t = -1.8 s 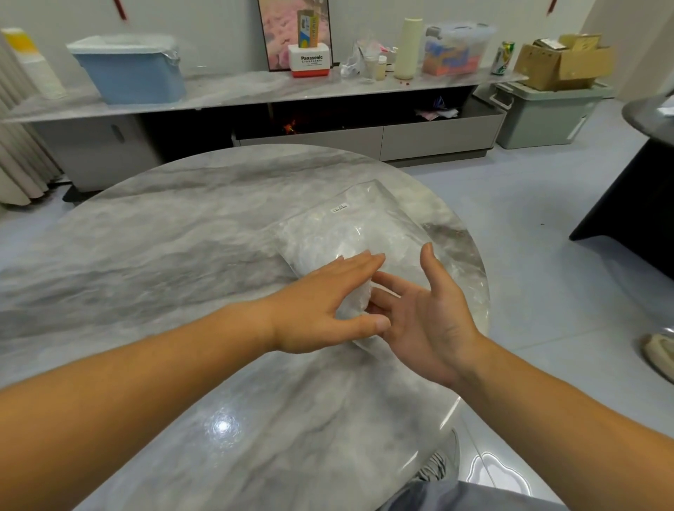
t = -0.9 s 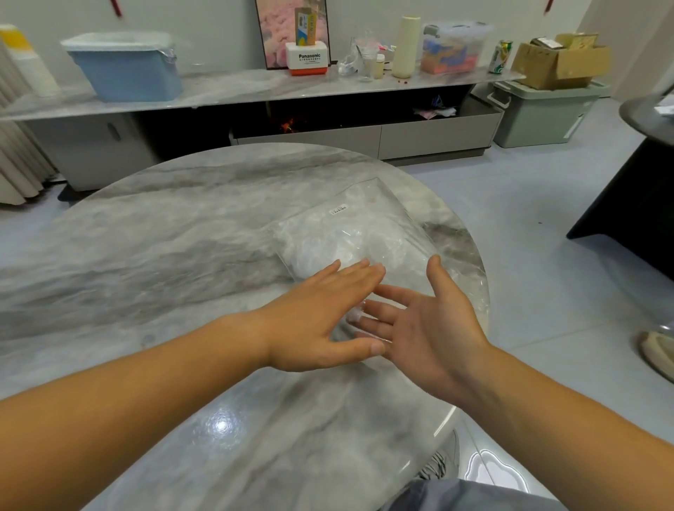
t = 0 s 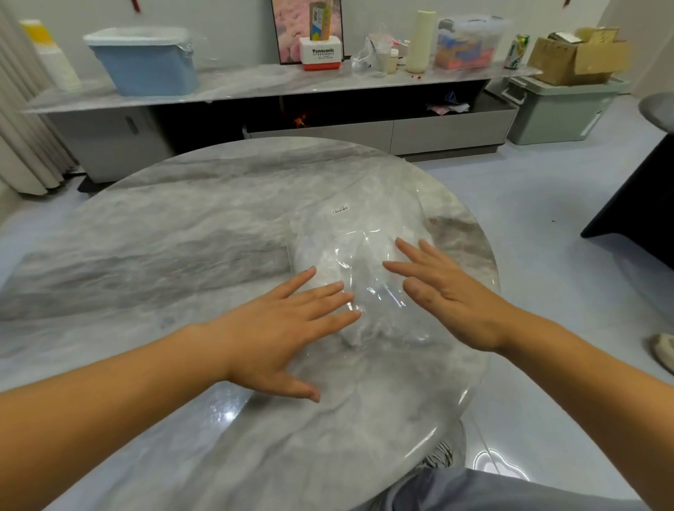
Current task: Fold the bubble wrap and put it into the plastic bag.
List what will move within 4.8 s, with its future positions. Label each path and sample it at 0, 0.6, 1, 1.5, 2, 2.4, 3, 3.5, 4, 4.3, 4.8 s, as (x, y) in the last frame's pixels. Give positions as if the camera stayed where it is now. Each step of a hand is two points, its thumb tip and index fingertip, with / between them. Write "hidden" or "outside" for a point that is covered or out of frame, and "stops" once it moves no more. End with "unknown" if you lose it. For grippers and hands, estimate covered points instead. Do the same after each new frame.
clear plastic bag with bubble wrap: (363, 263) (299, 289) (287, 292) (282, 292) (286, 293) (286, 289) (286, 291) (279, 288) (278, 288) (290, 286) (292, 280)
left hand: (327, 393)/(359, 303) (262, 442)/(266, 390) (264, 402)/(257, 403) (240, 364)/(226, 370) (225, 359)/(217, 367) (218, 353)/(207, 361) (228, 360)/(218, 368) (229, 358)/(215, 367) (220, 337)/(204, 342) (207, 334)/(201, 339) (192, 331)/(194, 336)
right hand: (406, 281)/(382, 261) (352, 315)/(341, 303) (325, 415)/(329, 376) (327, 369)/(334, 362) (333, 377)/(332, 355) (347, 368)/(349, 358) (331, 417)/(340, 401) (310, 403)/(316, 365) (338, 362)/(339, 361) (342, 375)/(338, 348) (358, 364)/(342, 361)

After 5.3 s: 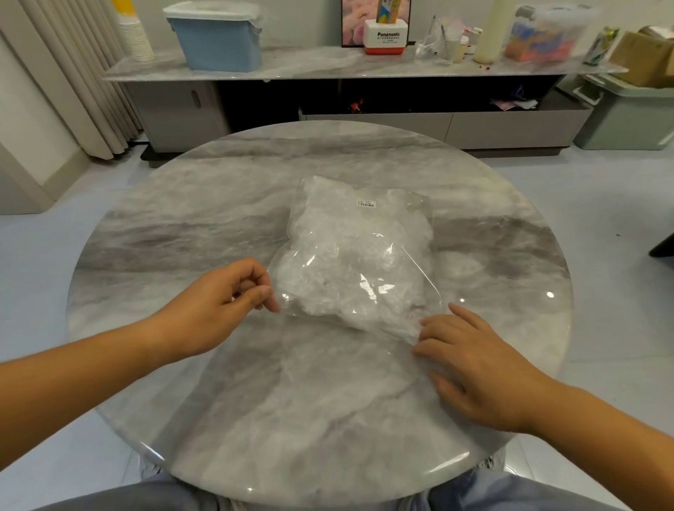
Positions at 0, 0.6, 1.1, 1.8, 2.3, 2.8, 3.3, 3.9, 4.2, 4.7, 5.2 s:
clear plastic bag with bubble wrap: (360, 256) (356, 251) (353, 251) (344, 248) (350, 253) (355, 258) (351, 253) (354, 256) (353, 257) (350, 253) (348, 254)
left hand: (268, 289)/(271, 297) (268, 292)/(269, 300) (261, 285)/(261, 294) (260, 279)/(260, 289) (269, 285)/(263, 294) (331, 325)/(345, 291) (357, 364)/(358, 298) (325, 359)/(333, 299) (319, 363)/(328, 302) (318, 361)/(328, 303) (317, 352)/(326, 299)
right hand: (435, 376)/(415, 358) (438, 344)/(430, 322) (440, 334)/(430, 331) (414, 297)/(426, 309) (413, 290)/(430, 311) (409, 304)/(436, 299) (378, 334)/(375, 294) (401, 351)/(384, 310) (403, 347)/(384, 309) (377, 353)/(363, 311) (413, 339)/(397, 301)

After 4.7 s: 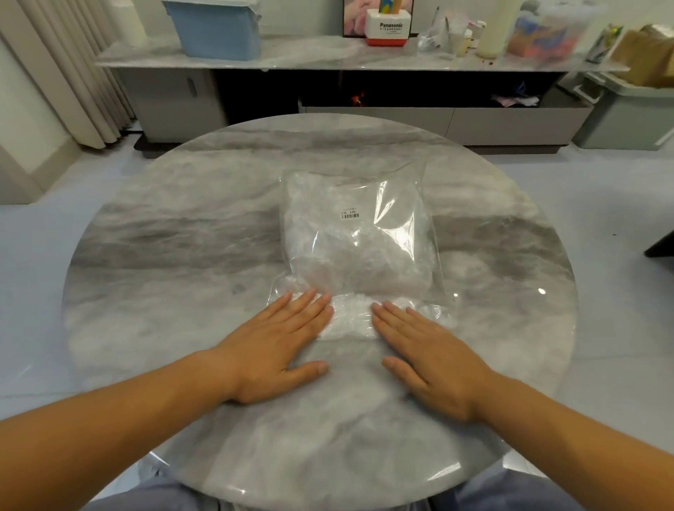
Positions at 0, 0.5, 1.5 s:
clear plastic bag with bubble wrap: (358, 253) (356, 254) (339, 221)
left hand: (326, 363)/(335, 303) (325, 353)/(332, 299) (264, 277)/(262, 255)
right hand: (386, 356)/(370, 311) (424, 342)/(404, 301) (397, 282)/(385, 267)

